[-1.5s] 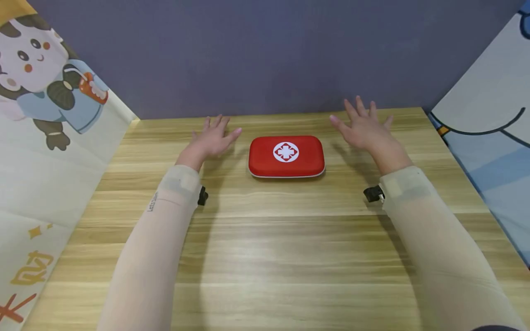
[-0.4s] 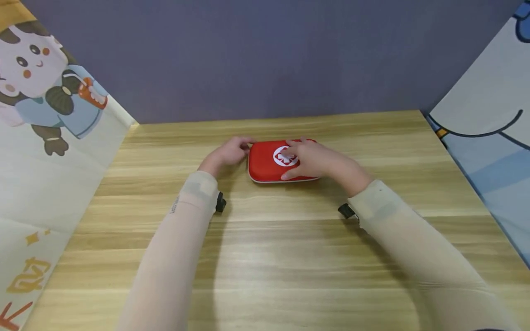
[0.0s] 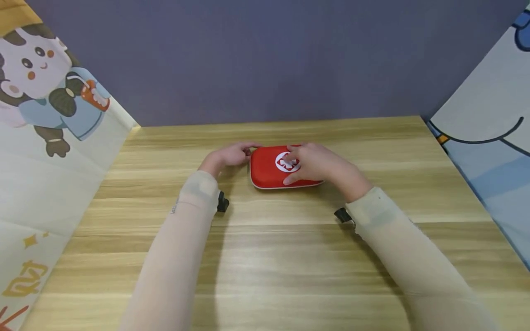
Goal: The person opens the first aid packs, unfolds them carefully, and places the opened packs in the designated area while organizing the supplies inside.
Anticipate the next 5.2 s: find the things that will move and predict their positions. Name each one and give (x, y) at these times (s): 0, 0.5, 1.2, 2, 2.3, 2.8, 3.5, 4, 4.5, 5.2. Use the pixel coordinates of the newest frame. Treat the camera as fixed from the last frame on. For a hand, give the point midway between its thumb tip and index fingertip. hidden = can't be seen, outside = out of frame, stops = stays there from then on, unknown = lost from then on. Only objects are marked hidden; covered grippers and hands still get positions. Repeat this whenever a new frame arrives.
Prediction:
left hand: (258, 152) (260, 153) (260, 156) (254, 158) (248, 167) (246, 192) (259, 206) (265, 207) (270, 208) (254, 202)

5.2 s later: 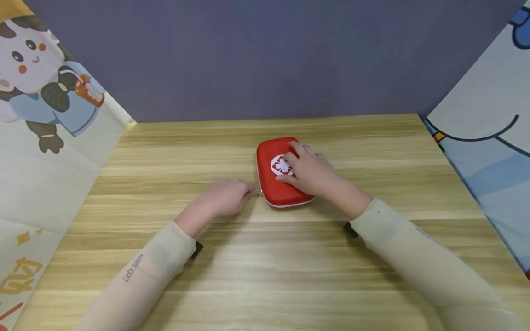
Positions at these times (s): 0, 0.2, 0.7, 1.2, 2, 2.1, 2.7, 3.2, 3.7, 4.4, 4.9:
left hand: (251, 199) (243, 196) (244, 203) (248, 210) (256, 215) (257, 216) (264, 219) (266, 221) (266, 221) (273, 216) (274, 218)
right hand: (283, 169) (278, 180) (279, 179) unknown

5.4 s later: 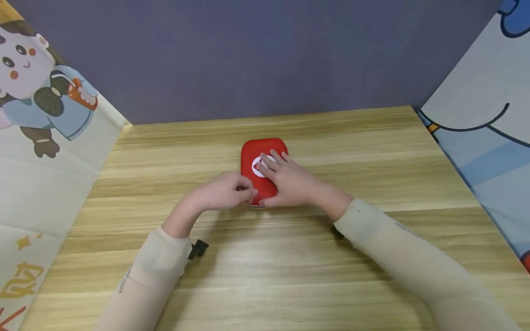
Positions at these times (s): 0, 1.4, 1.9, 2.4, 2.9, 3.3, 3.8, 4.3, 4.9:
red zippered first aid case: (264, 171) (281, 179) (281, 179) (281, 179) (281, 179) (280, 178) (280, 174) (284, 169) (280, 164)
left hand: (253, 200) (256, 184) (256, 183) (256, 183) (257, 183) (251, 176) (247, 166) (253, 172) (238, 170)
right hand: (261, 184) (309, 180) (311, 181) (310, 182) (312, 182) (308, 181) (297, 183) (308, 164) (329, 163)

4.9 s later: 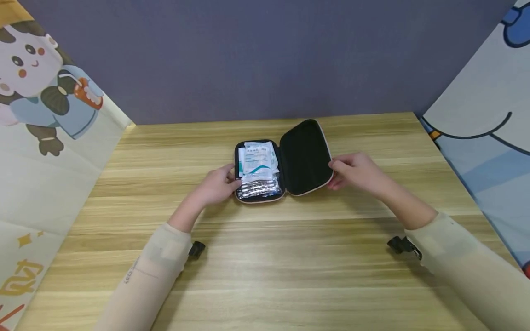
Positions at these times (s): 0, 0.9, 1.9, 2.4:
right hand: (331, 167) (328, 179) (313, 164) (270, 148)

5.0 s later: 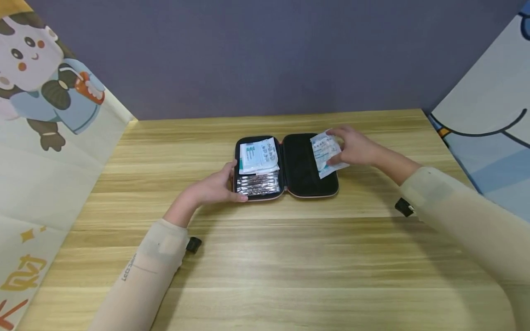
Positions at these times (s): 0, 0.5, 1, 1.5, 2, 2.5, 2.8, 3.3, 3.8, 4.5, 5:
white packet with teal wave: (330, 154) (318, 159) (313, 162) (309, 162) (306, 162) (303, 161) (301, 160) (299, 160) (300, 160) (300, 165) (300, 165)
right hand: (330, 148) (321, 154) (317, 158) (317, 156) (320, 155) (316, 159) (313, 159) (313, 157) (314, 156) (288, 147) (276, 162)

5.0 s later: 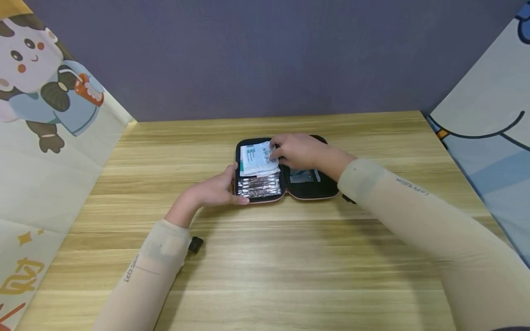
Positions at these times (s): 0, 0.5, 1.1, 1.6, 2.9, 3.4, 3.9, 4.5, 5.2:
white packet with printed text: (259, 157) (270, 156) (281, 140) (330, 138) (319, 154) (310, 155) (308, 157) stops
small teal and red packet: hidden (264, 172) (264, 159) stops
right hand: (276, 164) (289, 156) (302, 138) (347, 121) (328, 145) (320, 144) (321, 153) (319, 156) (309, 147)

